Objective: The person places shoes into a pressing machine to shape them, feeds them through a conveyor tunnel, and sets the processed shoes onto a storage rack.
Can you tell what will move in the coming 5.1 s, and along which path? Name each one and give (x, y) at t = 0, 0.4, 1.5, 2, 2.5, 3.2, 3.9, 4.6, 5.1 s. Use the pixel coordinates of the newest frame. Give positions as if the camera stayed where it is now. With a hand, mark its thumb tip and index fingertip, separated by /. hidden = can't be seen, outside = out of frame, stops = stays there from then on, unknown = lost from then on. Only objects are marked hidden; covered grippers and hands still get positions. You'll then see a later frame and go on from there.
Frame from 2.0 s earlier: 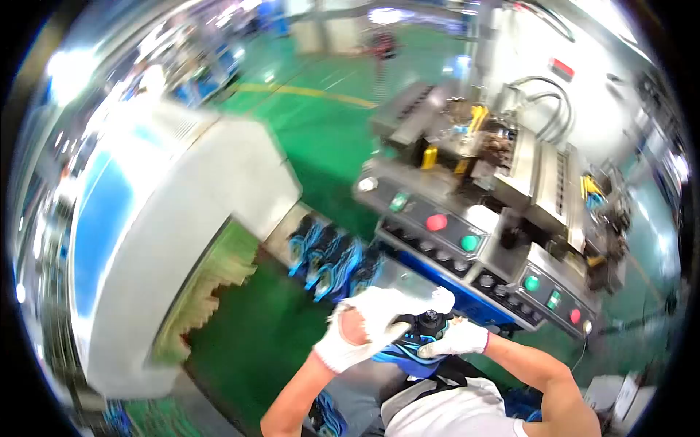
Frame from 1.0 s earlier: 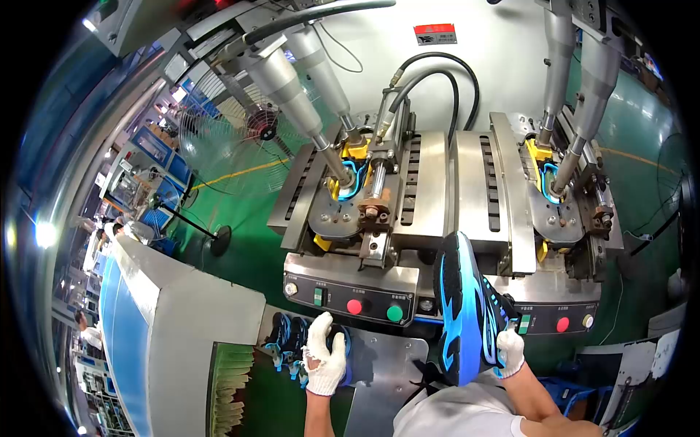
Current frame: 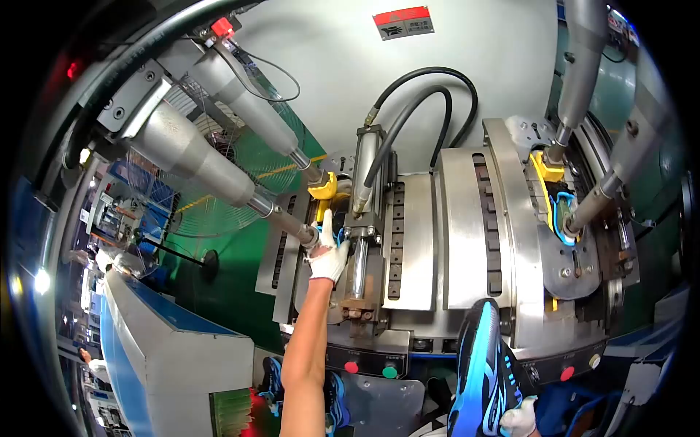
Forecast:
black and blue sneaker: (483, 374) (469, 364) (348, 239) (329, 224) stops
black and blue sneaker: (331, 233) (329, 238) outside outside outside stops
black and blue sneaker: hidden hidden hidden hidden hidden hidden outside outside (581, 419)
left hand: (341, 241)/(325, 211) (327, 233)/(312, 211) outside outside outside outside outside outside (567, 338)/(555, 306)
right hand: (496, 405)/(491, 384) (484, 393)/(481, 376) (328, 220)/(333, 222) (290, 302)/(297, 265) (344, 417)/(324, 390) outside outside outside (571, 436)/outside

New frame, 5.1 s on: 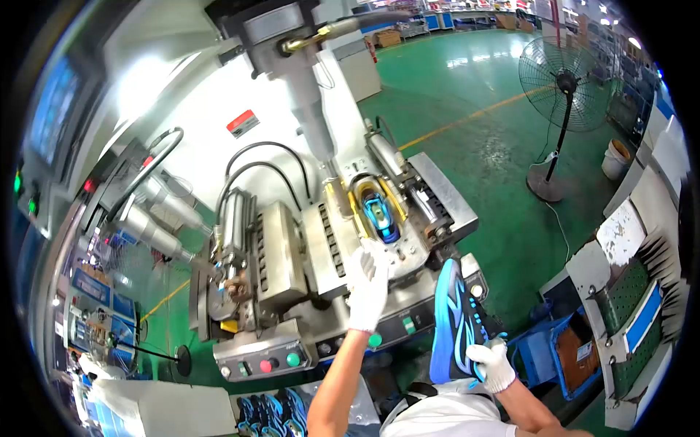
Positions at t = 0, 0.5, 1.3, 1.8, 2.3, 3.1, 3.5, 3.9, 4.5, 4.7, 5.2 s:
black and blue sneaker: outside outside outside outside outside (390, 424) (515, 387) (625, 296) hidden hidden hidden
black and blue sneaker: (377, 213) (379, 209) (350, 424) (339, 423) (343, 414) (420, 425) (573, 416) (644, 354) hidden hidden hidden
black and blue sneaker: (459, 326) (489, 295) (384, 206) (356, 203) stops
left hand: (381, 265)/(360, 249) (379, 210)/(368, 214) (359, 432)/outside (357, 426)/(343, 430) outside outside (498, 424)/(473, 396) (629, 304)/(630, 277) (391, 421)/(384, 418) outside outside
right hand: (468, 348)/(475, 354) (497, 338)/(497, 327) (373, 210)/(375, 205) (378, 347)/(355, 337) (351, 425)/(362, 416) (427, 434)/(438, 414) (572, 431)/(586, 415) (644, 351)/(652, 355) (498, 375)/(501, 355) (437, 395)/(434, 373) (275, 430)/(265, 414)

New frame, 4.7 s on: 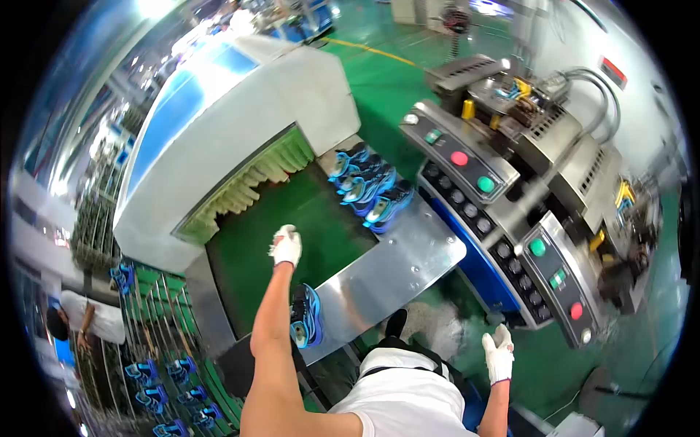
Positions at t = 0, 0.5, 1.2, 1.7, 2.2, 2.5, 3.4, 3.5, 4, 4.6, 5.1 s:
black and blue sneaker: (510, 93) (510, 93) (510, 93) (510, 93) (510, 93) (510, 93) (471, 99) (441, 143) (397, 225) (410, 214) (404, 231)
black and blue sneaker: hidden hidden hidden (305, 238) (403, 229) (520, 204) (533, 131) (514, 101) (504, 120) (498, 102) (498, 102)
left hand: (295, 234)/(293, 229) (290, 202)/(281, 192) (268, 174)/(261, 173) (307, 238)/(303, 229) (424, 179)/(427, 152) (491, 107)/(488, 89) (462, 105)/(452, 88) (433, 145)/(423, 127) (402, 234)/(390, 218) (410, 220)/(404, 211) (340, 228)/(335, 222)
right hand: (485, 339)/(502, 327) (365, 191)/(379, 175) (362, 192)/(368, 175) (346, 208)/(355, 181) (428, 257)/(433, 261) (539, 226)/(527, 201) (536, 137)/(534, 138) (518, 105)/(517, 105) (500, 110)/(502, 112) (490, 135)/(503, 114) (438, 199)/(446, 175)

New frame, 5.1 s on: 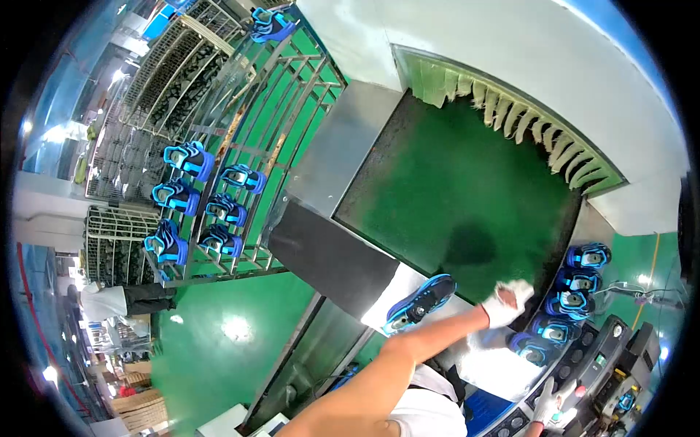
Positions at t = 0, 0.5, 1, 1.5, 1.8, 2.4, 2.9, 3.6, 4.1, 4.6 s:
black and blue sneaker: outside outside outside outside outside outside outside outside (519, 388) (526, 388)
black and blue sneaker: hidden hidden hidden (506, 171) (526, 336) outside outside outside outside outside
left hand: (521, 306)/(526, 294) (441, 89)/(432, 80) (446, 91)/(437, 83) (501, 165)/(501, 158) (520, 336)/(529, 321) outside outside outside (496, 383)/(513, 364) (524, 362)/(544, 350)
right hand: (555, 380)/(575, 379) (557, 319)/(576, 316) (550, 343)/(565, 341) (554, 315)/(574, 314) (509, 362)/(535, 346) outside outside outside outside (504, 412)/(523, 416)

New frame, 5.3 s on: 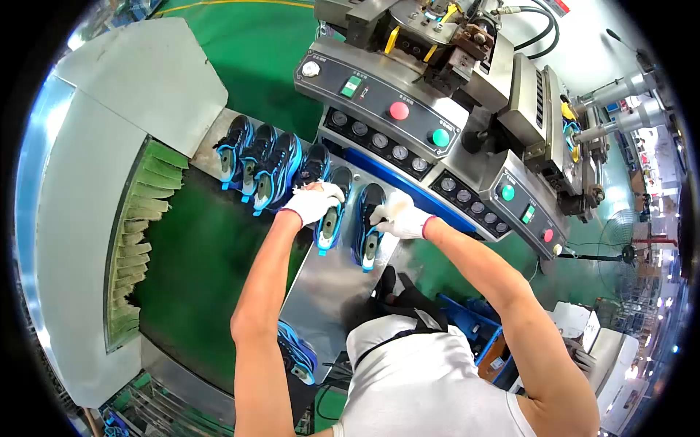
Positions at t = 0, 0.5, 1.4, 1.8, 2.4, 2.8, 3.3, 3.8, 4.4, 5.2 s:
black and blue sneaker: (332, 210) (333, 200) (504, 294) (573, 357) hidden hidden hidden hidden hidden hidden
black and blue sneaker: (370, 225) (368, 226) (534, 334) (553, 411) (583, 376) hidden hidden hidden hidden hidden
black and blue sneaker: hidden hidden hidden hidden hidden hidden hidden hidden (221, 241) (455, 195)
left hand: (336, 203)/(339, 201) (342, 225)/(323, 198) (496, 325)/(489, 298) (569, 366)/(581, 347) (519, 332)/(519, 322) (207, 378)/(200, 375) (253, 256)/(244, 245) (158, 210)/(155, 213) (222, 230)/(210, 231) (432, 67)/(423, 36)
right hand: (376, 230)/(375, 223) (369, 241)/(386, 216) (518, 344)/(514, 339) (541, 406)/(529, 419) (547, 318)/(557, 311) (504, 266)/(506, 246) (364, 197)/(367, 165) (310, 187)/(309, 151) (305, 171)/(313, 142) (472, 217)/(456, 205)

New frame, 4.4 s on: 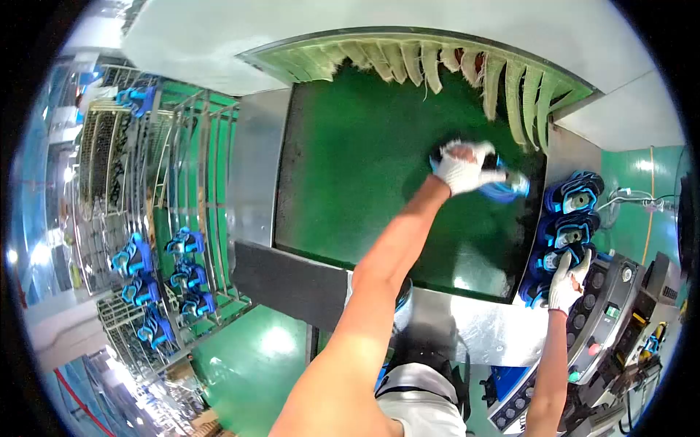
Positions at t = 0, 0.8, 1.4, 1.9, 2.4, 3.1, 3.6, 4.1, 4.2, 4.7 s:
black and blue sneaker: (652, 344) (652, 344) (658, 311) (628, 335) (535, 279) (523, 286) stops
black and blue sneaker: (487, 177) (571, 408) (588, 428) hidden (651, 296) (664, 306) hidden hidden hidden hidden
right hand: (569, 253)/(590, 250) (552, 418)/(556, 398) outside unknown

